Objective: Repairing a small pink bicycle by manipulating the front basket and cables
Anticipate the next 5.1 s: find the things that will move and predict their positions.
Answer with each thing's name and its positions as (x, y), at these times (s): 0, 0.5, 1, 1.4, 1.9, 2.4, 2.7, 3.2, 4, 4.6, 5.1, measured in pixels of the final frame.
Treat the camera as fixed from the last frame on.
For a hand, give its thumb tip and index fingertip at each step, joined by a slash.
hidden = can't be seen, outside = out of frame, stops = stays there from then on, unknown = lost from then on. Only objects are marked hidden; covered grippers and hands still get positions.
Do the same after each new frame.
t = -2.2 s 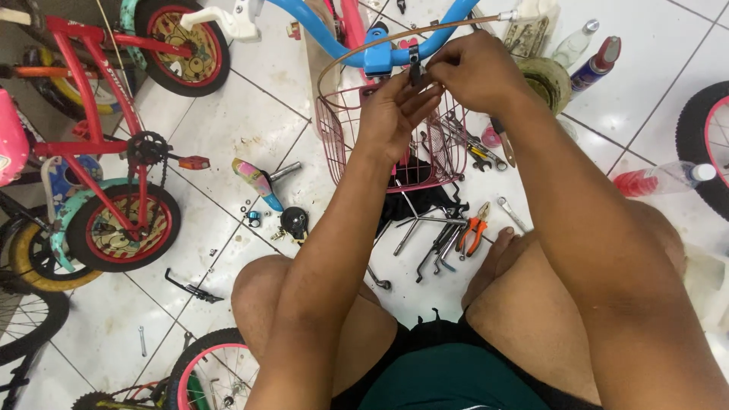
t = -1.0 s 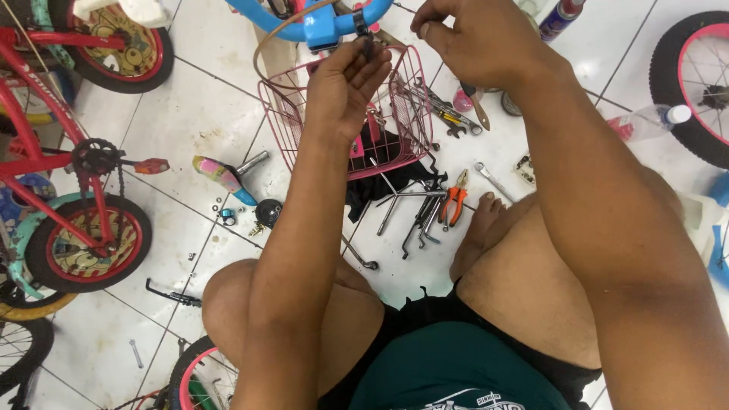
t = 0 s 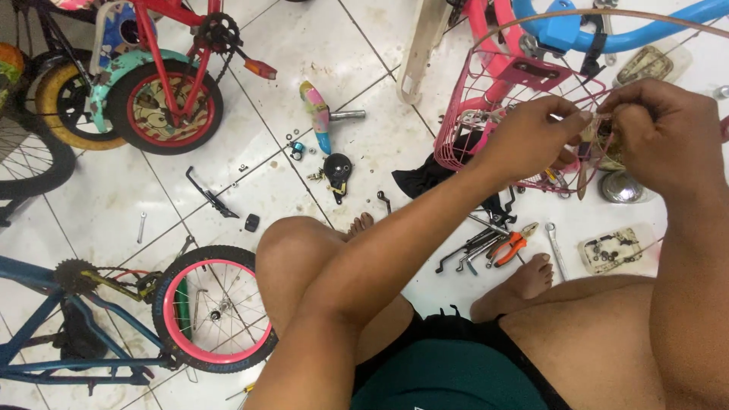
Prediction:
black clamp-on reflector bracket: (595, 51) (595, 51) (595, 51) (595, 51) (595, 51) (595, 51) (595, 51) (595, 51) (575, 54) (567, 55) (575, 56)
left hand: (587, 114)/(582, 129) (421, 93)/(417, 100) (422, 91)/(425, 85) (426, 74)/(433, 61) (431, 78)/(428, 81) (412, 83)/(400, 81) (506, 47)/(509, 47) (616, 76)/(616, 80) (570, 48)/(555, 64) (567, 75)/(557, 62) (577, 46)/(564, 65)
right hand: (631, 113)/(605, 111) (583, 130)/(570, 117) (531, 113)/(518, 96) (624, 163)/(591, 168) (573, 117)/(561, 110) (638, 82)/(614, 73) (620, 71)/(599, 71) (614, 78)/(608, 75) (598, 66)/(594, 65) (599, 50)/(598, 43) (589, 40)/(597, 32)

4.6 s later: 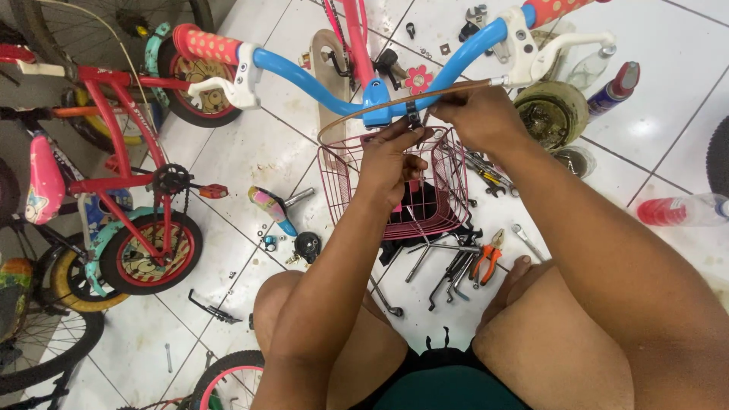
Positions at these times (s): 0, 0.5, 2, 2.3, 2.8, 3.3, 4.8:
left hand: (422, 131)/(416, 118) (410, 113)/(415, 124) (406, 114)/(417, 122) (407, 115)/(411, 117) (405, 117)/(408, 116) (407, 114)/(418, 119) (411, 114)/(418, 120)
right hand: (431, 107)/(430, 100) (415, 106)/(421, 95) (418, 121)/(419, 108) (425, 120)/(420, 109) (447, 121)/(431, 122) (447, 126)/(414, 112) (446, 133)/(428, 110)

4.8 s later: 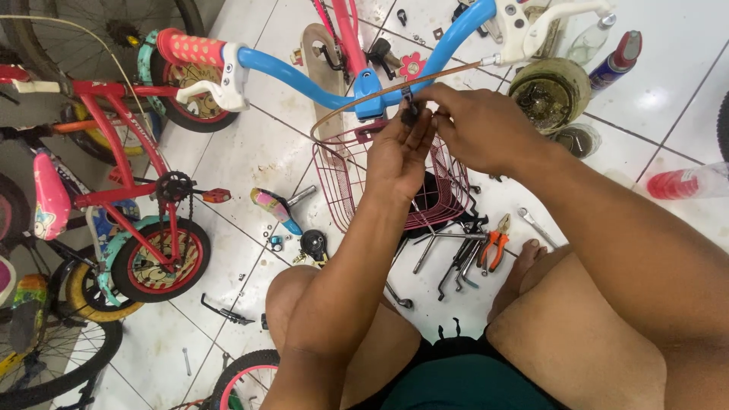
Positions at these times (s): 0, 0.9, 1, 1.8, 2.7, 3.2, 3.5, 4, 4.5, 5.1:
black clamp-on reflector bracket: (409, 108) (419, 109) (418, 108) (420, 112) (425, 107) stops
left hand: (405, 104)/(412, 109) (414, 101)/(425, 102) (413, 103)/(422, 104) (413, 105)/(418, 107) (418, 102)/(428, 103) (421, 102)/(421, 104) (420, 103)/(417, 105) (419, 102)/(420, 101) (418, 104)/(419, 102) (421, 99)/(432, 100)
right hand: (441, 120)/(421, 98) (440, 110)/(416, 95) (439, 112)/(419, 97) (428, 101)/(423, 92) (431, 79)/(436, 77) (435, 99)/(436, 96) (435, 94)/(431, 91) (434, 95)/(441, 95) (433, 92)/(431, 85) (435, 97)/(436, 96)

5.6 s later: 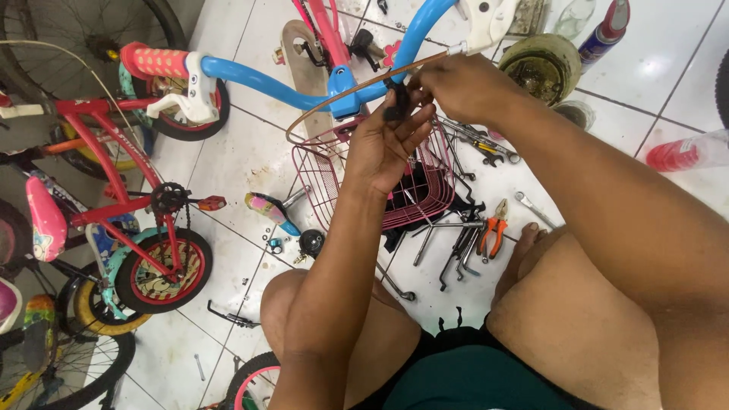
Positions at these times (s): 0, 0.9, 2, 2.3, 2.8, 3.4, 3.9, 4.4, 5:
black clamp-on reflector bracket: (398, 100) (396, 95) (384, 96) (387, 93) (381, 97) (390, 85) stops
red-handled screwdriver: hidden hidden hidden hidden hidden (422, 35) (363, 34) (352, 59) (351, 76)
left hand: (392, 93)/(409, 92) (408, 97)/(410, 93) (394, 102)/(402, 99) stops
right hand: (430, 76)/(412, 89) (394, 85)/(374, 79) (396, 89)/(371, 94) (398, 87)/(379, 90) (401, 121)/(384, 105) (406, 10)/(418, 12) (367, 36)/(353, 22) (350, 69)/(355, 53) (352, 93)/(355, 76)

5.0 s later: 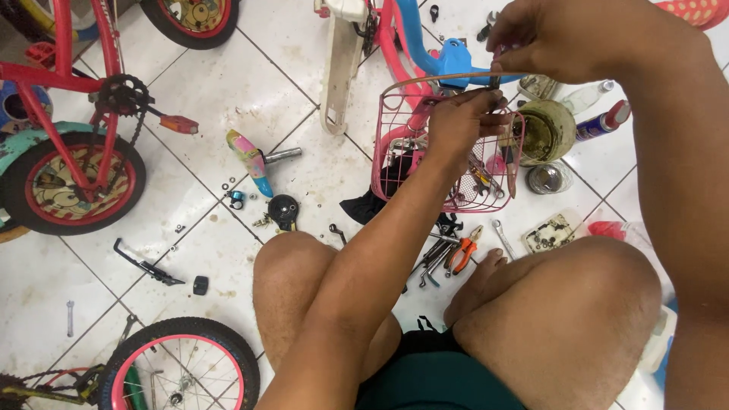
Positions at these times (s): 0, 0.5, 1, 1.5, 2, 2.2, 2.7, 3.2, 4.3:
right hand: (500, 66)/(496, 53) (500, 76)/(496, 63) (513, 80)/(505, 78) (492, 84)/(508, 56) (507, 90)/(516, 72) (481, 82)/(527, 76) (481, 79)/(507, 48) (488, 85)/(523, 50) (479, 75)/(514, 54)

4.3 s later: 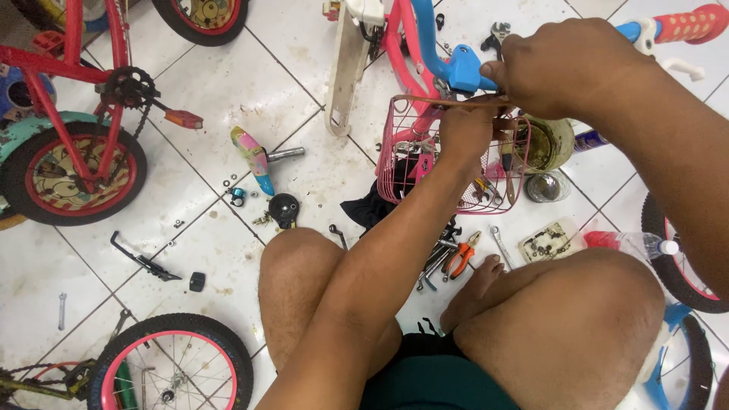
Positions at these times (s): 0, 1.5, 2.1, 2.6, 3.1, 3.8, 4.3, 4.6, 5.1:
right hand: (489, 76)/(523, 57) (506, 71)/(538, 59) (493, 57)/(536, 56) (506, 84)/(520, 59) (498, 77)/(530, 54) (506, 71)/(539, 53) (508, 80)/(529, 54) (491, 73)/(536, 65) (506, 76)/(533, 57)

